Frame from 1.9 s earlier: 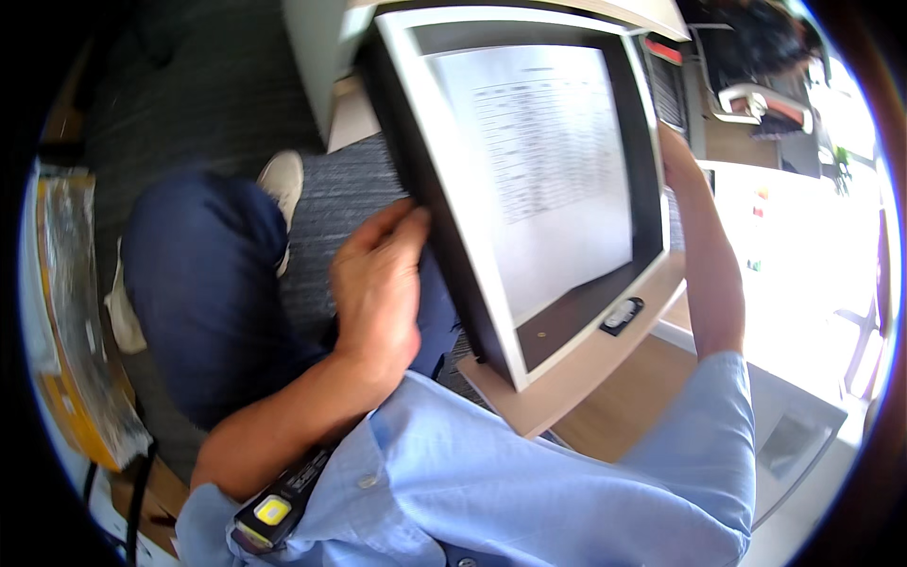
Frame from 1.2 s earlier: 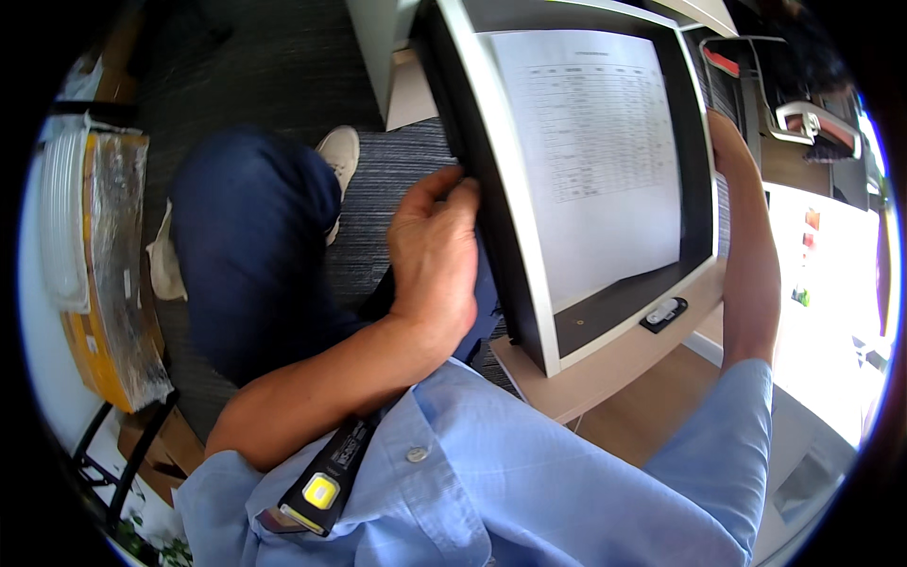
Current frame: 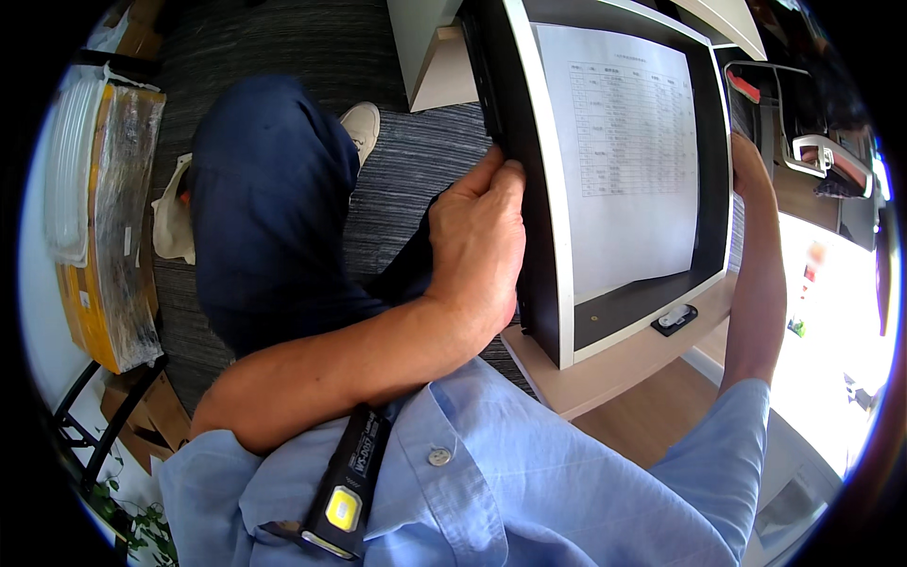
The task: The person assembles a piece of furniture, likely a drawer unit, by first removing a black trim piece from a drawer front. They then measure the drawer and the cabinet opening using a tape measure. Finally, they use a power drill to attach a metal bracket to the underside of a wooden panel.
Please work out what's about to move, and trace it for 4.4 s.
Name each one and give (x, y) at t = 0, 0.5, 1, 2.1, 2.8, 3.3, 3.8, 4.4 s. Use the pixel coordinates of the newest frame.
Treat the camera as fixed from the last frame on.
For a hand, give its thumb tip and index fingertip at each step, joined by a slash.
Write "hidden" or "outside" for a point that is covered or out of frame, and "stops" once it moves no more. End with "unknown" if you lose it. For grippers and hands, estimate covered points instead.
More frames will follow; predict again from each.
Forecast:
white-rimmed drawer with wooden front and papers: (615, 187) (608, 174) (616, 180) (621, 232) (624, 232) (621, 220) (632, 194) (647, 181)
left hand: (518, 166)/(536, 155) (493, 147)/(510, 151) (502, 141)/(511, 159) (512, 292)/(527, 290) (517, 300)/(525, 310) (511, 203)/(523, 199) (514, 185)/(519, 165) (529, 177)/(549, 162)
right hand: (713, 128)/(705, 131) (700, 119)/(692, 118) (700, 123)/(693, 125) (723, 159)/(711, 167) (713, 184)/(706, 187) (723, 151)/(715, 150) (723, 127)/(712, 133) (728, 129)/(717, 136)

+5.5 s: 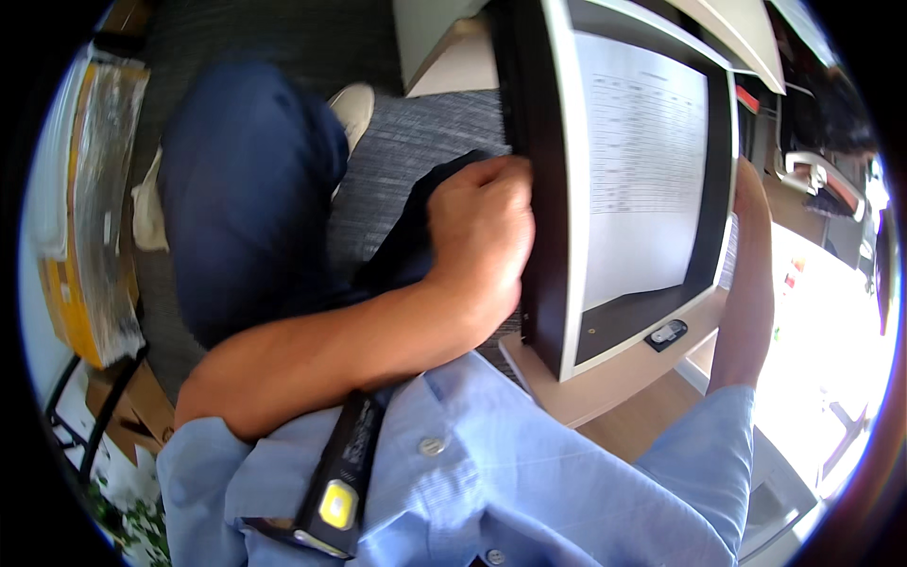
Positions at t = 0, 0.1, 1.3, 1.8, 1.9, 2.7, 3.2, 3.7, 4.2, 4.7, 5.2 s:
white-rimmed drawer with wooden front and papers: (624, 191) (617, 197) (602, 170) (611, 172) (613, 171) (613, 170) (605, 170) (597, 200) (617, 196) (629, 197) (633, 198)
left hand: (517, 174)/(534, 189) (516, 172)/(532, 186) (481, 162)/(491, 191) (483, 167)/(485, 197) (485, 167)/(485, 197) (483, 165)/(488, 192) (478, 160)/(486, 191) (497, 164)/(507, 199) (507, 156)/(499, 203) (516, 181)/(526, 168) (522, 163)/(531, 170)
right hand: (714, 150)/(703, 150) (719, 157)/(711, 154) (695, 147)/(679, 153) (713, 142)/(701, 138) (713, 137)/(704, 138) (713, 136)/(704, 139) (709, 144)/(702, 138) (714, 151)/(704, 151) (721, 159)/(708, 165) stops

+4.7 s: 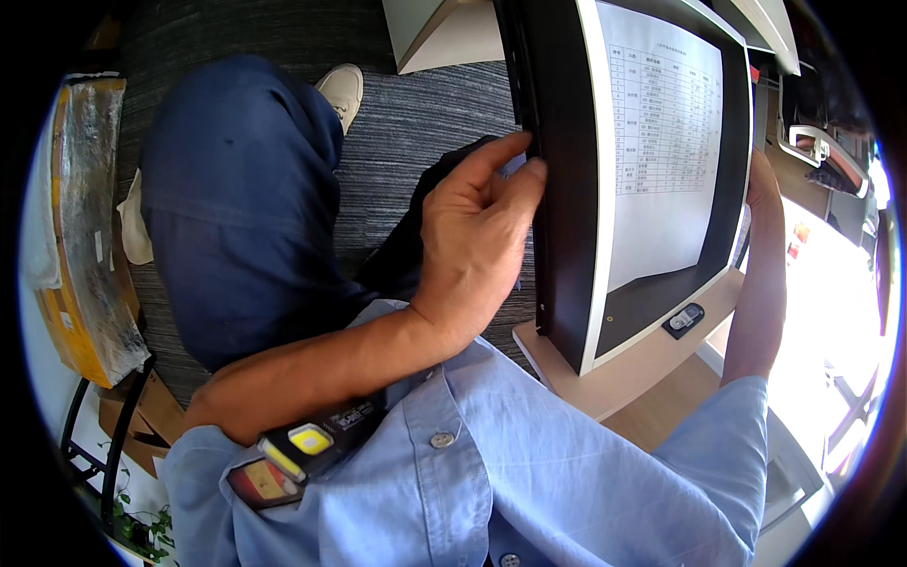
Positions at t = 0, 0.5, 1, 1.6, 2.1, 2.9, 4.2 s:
white-rimmed drawer with wooden front and papers: (641, 173) (644, 173) (642, 174) (638, 169) (642, 167) (615, 172) (610, 154)
left hand: (535, 170)/(541, 151) (540, 149)/(547, 154) (543, 151)/(549, 157) (522, 142)/(533, 163) (525, 140)/(535, 155) (506, 147)/(509, 159) (496, 146)/(498, 170)
right hand: (729, 136)/(716, 140) (731, 136)/(716, 141) (727, 135)/(714, 140) (725, 125)/(708, 131) (715, 114)/(699, 121) (716, 129)/(698, 136) (702, 142)/(686, 146)

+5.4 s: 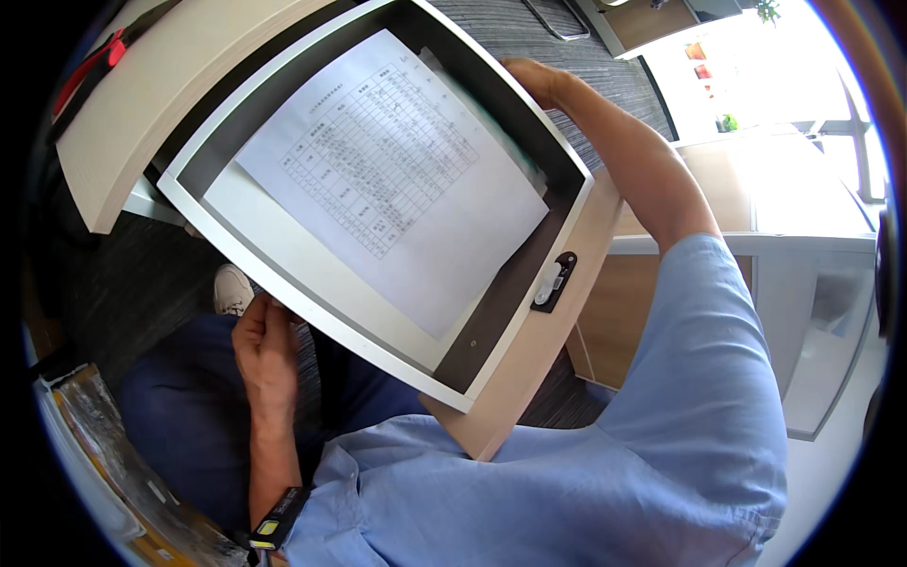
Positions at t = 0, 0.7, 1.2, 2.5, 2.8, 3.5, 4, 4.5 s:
left hand: (277, 295)/(299, 301) (275, 294)/(299, 315) (277, 296)/(299, 309) (275, 296)/(299, 297) (276, 296)/(299, 304) (279, 296)/(290, 323) (299, 316)/(314, 321) (295, 317)/(314, 335)
right hand: (482, 79)/(477, 87) (488, 71)/(480, 74) (491, 73)/(483, 75) (522, 114)/(512, 115) (500, 91)/(493, 90) (486, 67)/(477, 73) (493, 88)/(488, 87) (516, 92)/(516, 104)

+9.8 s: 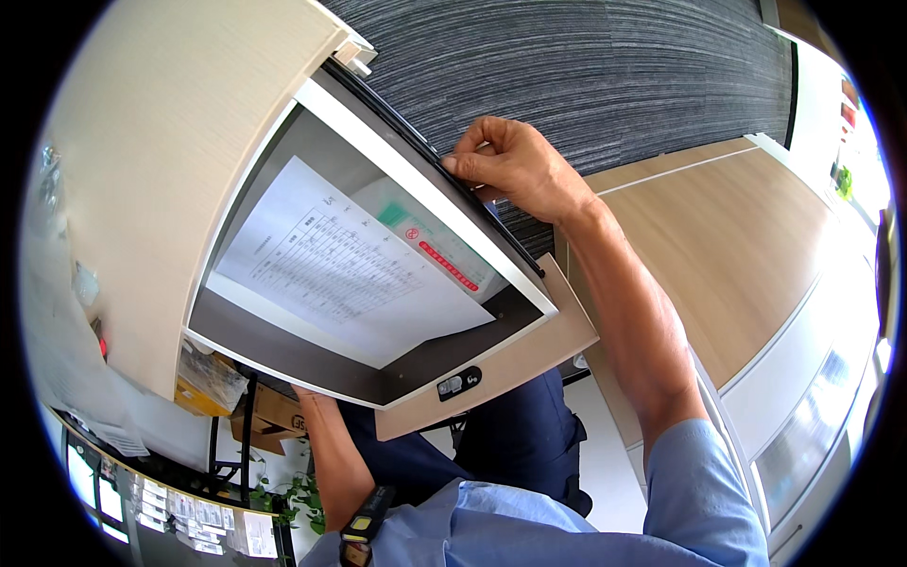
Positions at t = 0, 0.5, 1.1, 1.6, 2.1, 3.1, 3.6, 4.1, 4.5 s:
white-rimmed drawer with wooden front and papers: (371, 269) (370, 269) (372, 272) (373, 270) (367, 272) (378, 288) (372, 259) (372, 256) (370, 252)
right hand: (452, 161)/(454, 162) (454, 164)/(446, 158) (451, 157)/(447, 153) (452, 173)/(446, 169) (451, 161)/(446, 165) (492, 141)/(483, 141) (514, 128)/(500, 125) (511, 120)/(503, 117) (513, 120)/(495, 121)

